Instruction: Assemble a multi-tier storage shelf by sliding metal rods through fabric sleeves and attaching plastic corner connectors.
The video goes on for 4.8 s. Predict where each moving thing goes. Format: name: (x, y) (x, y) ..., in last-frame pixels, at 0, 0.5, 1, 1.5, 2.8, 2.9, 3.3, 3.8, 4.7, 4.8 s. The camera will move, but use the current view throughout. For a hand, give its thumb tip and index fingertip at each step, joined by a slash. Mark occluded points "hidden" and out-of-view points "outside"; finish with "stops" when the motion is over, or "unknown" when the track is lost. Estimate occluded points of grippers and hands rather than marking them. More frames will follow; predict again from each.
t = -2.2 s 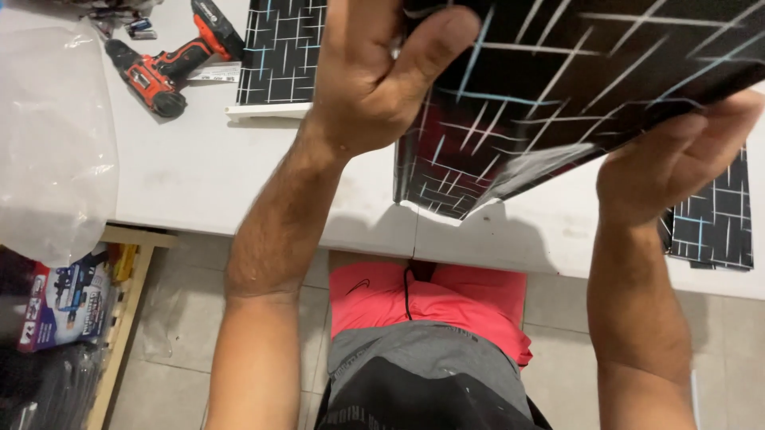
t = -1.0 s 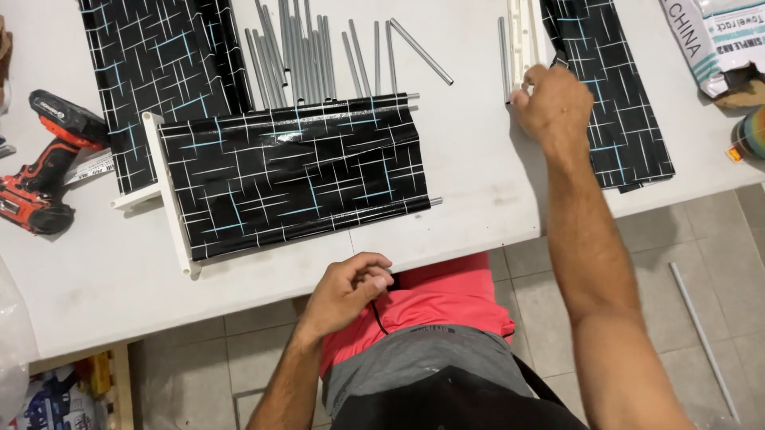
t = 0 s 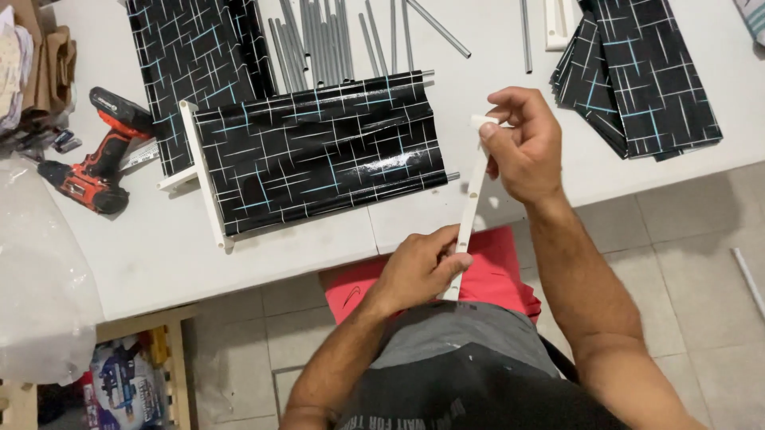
black patterned shelf panel with rods: (320, 155) (320, 155) (324, 153) (337, 153) (340, 156) (339, 158) (334, 153) (328, 153) (337, 157) (337, 158)
white plastic connector bar: (470, 205) (490, 141) (502, 117) (475, 113) (470, 120) (467, 119) (474, 120) (479, 120) (477, 125) (475, 127)
left hand: (469, 262)/(469, 234) (459, 214)/(460, 211) (454, 185)/(452, 186) (459, 186)/(462, 192) (456, 204)/(462, 202) (457, 202)/(463, 201) (461, 195)/(460, 192) (442, 187)/(445, 192) (457, 189)/(456, 194) (456, 188)/(455, 194)
right hand: (496, 125)/(496, 102) (481, 174)/(469, 169) (507, 143)/(496, 119) (479, 131)/(478, 114) (480, 140)/(472, 123) (479, 141)/(474, 122) (482, 144)/(476, 124) (481, 140)/(487, 116) (479, 145)/(480, 116) (477, 144)/(479, 115)

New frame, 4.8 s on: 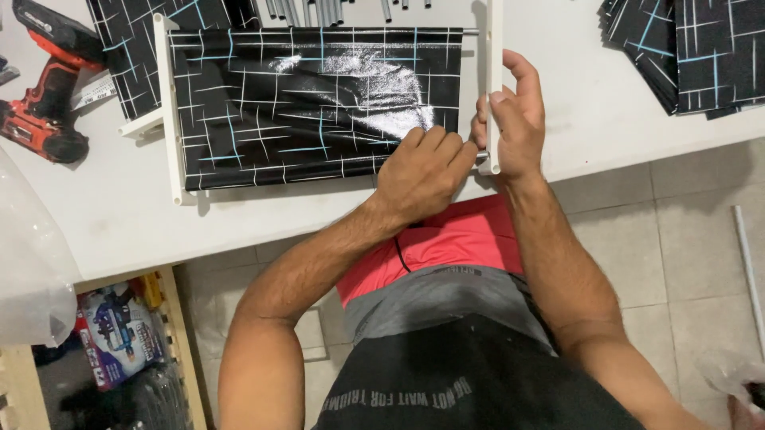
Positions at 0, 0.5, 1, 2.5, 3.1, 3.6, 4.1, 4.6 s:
black patterned shelf panel with rods: (318, 107) (322, 108) (317, 105) (308, 114) (305, 108) (299, 109) stops
white plastic connector bar: (495, 72) (501, 71) (492, 78) (467, 53) (462, 41) (456, 40) (454, 41) (451, 45)
left hand: (464, 149)/(462, 156) (463, 151)/(464, 157) (461, 157)/(461, 166) outside outside outside outside outside
right hand: (493, 93)/(499, 54) (499, 96)/(505, 55) (491, 100)/(492, 69) (452, 31)/outside (453, 29)/outside (449, 37)/outside (445, 37)/outside (440, 35)/outside

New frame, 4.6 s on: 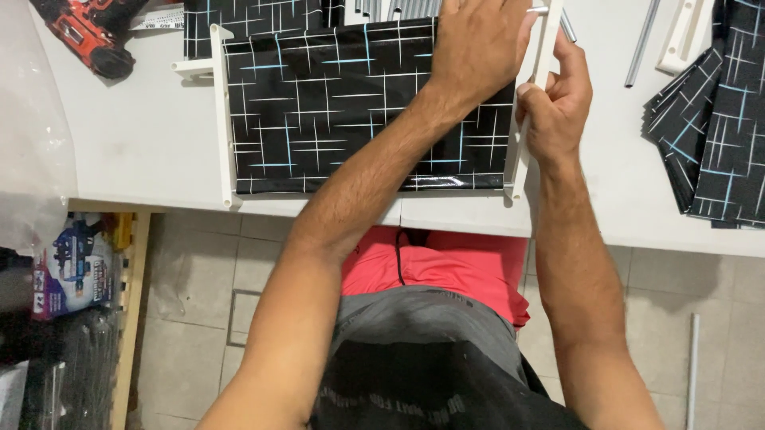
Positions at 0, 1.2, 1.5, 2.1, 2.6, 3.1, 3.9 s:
black patterned shelf panel with rods: (371, 110) (364, 114) (365, 115) (362, 126) (344, 131) (344, 127) (363, 29)
white plastic connector bar: (532, 98) (526, 107) (526, 108) (528, 119) (519, 118) (516, 121) (476, 107)
left hand: (534, 10)/(522, 3) (531, 25)/(513, 28) (531, 26)/(513, 32) (532, 40)/(520, 49) (521, 36)/(521, 41) (529, 36)/(523, 45) outside
right hand: (526, 87)/(544, 28) (527, 58)/(545, 4) (526, 60)/(544, 6) (550, 33)/(548, 4) (542, 35)/(543, 8) (538, 33)/(537, 13) (554, 59)/(552, 48)

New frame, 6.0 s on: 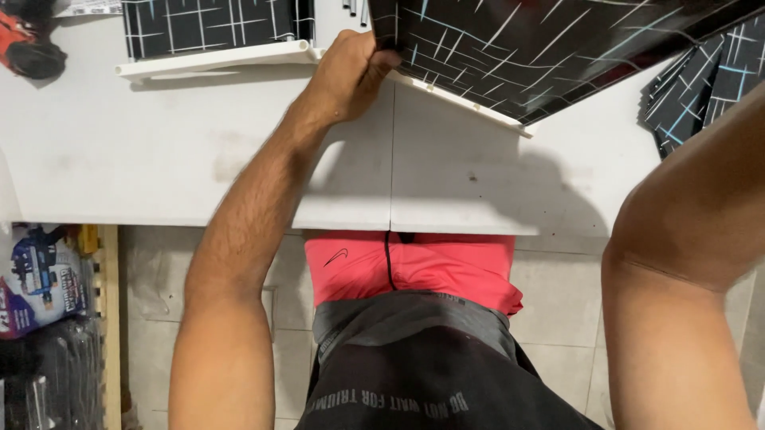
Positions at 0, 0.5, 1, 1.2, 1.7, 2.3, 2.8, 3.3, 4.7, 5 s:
black patterned shelf panel with rods: (526, 42) (534, 44) (567, 42) (537, 37) (510, 75) (499, 92) (487, 91) (485, 88) (445, 195) (443, 209)
white plastic connector bar: (448, 98) (451, 101) (371, 78) (318, 72) (334, 66) (325, 71) (320, 73) (320, 74) (293, 191) (299, 210)
left hand: (393, 57)/(378, 69) (404, 53)/(402, 61) (360, 91)/(380, 60) (332, 79)/(356, 78) (331, 102)/(361, 78) (320, 93)/(345, 117) (311, 103)/(348, 110) (316, 107)/(349, 99) (270, 82)/(309, 128) (307, 121)/(305, 156)

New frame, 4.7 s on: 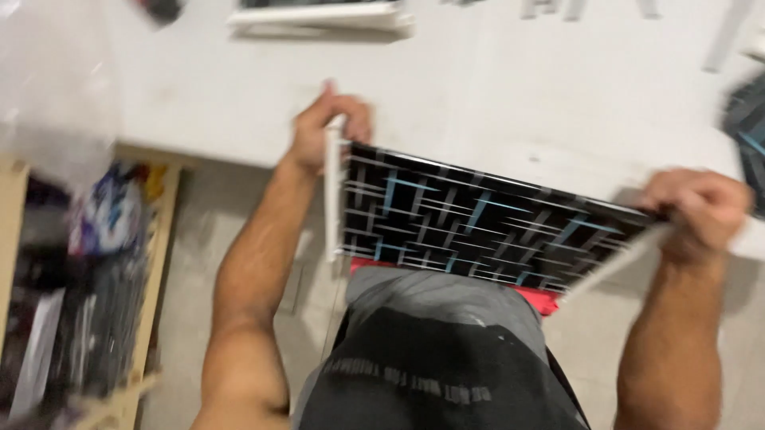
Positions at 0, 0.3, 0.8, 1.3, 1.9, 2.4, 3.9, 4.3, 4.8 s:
black patterned shelf panel with rods: (478, 217) (491, 233) (474, 235) (503, 240) (463, 162) (529, 105) outside stops
white plastic connector bar: (333, 191) (345, 212) (328, 214) (354, 222) (317, 175) (353, 71) (290, 77) stops
short gray metal rod: (723, 36) (723, 36) (723, 36) (723, 36) (723, 36) (723, 36) (723, 36) (723, 36) outside
left hand: (329, 88)/(356, 134) (356, 128)/(349, 161) (349, 132)/(332, 163) (366, 145)/(354, 163) (308, 49)/(313, 84) (359, 105)/(361, 112) (559, 69)/(560, 66) (558, 65)/(558, 67) (560, 56)/(558, 59)
right hand: (678, 193)/(666, 198) (674, 191)/(669, 226) (631, 186)/(639, 217) (666, 179)/(681, 212) (690, 174)/(655, 154) (721, 161)/(702, 140) (693, 115)/(709, 95) outside (752, 31)/outside

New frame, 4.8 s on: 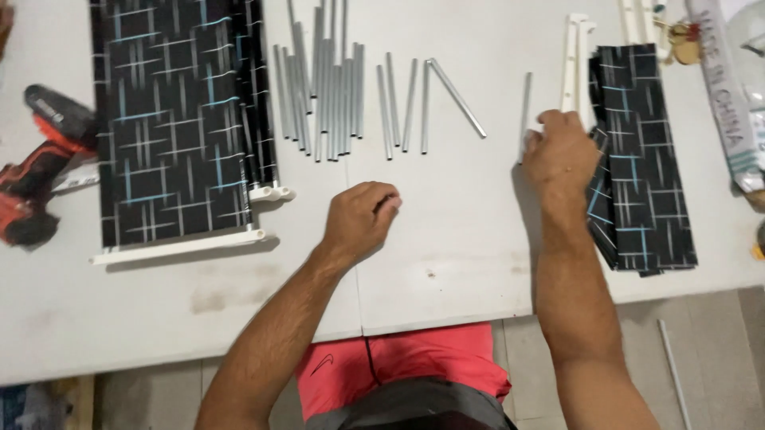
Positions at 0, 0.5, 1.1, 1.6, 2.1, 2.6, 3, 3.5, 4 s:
short gray metal rod: (526, 113) (483, 119) stops
black patterned fabric sleeve: (643, 155) (640, 156) (638, 155) (695, 127) (735, 126) (553, 147) (402, 165) (400, 249) (382, 254)
left hand: (399, 198)/(400, 198) (402, 197)/(404, 199) (397, 200)/(400, 202) (386, 221)/(391, 225) (382, 225)/(388, 229) (399, 237)/(398, 221) (365, 203)/(368, 193) (362, 240)/(373, 202) (338, 168)/(331, 152)
right hand: (536, 137)/(544, 125) (616, 142)/(636, 137) (639, 159)/(657, 136) (726, 133)/(742, 144) outside unknown

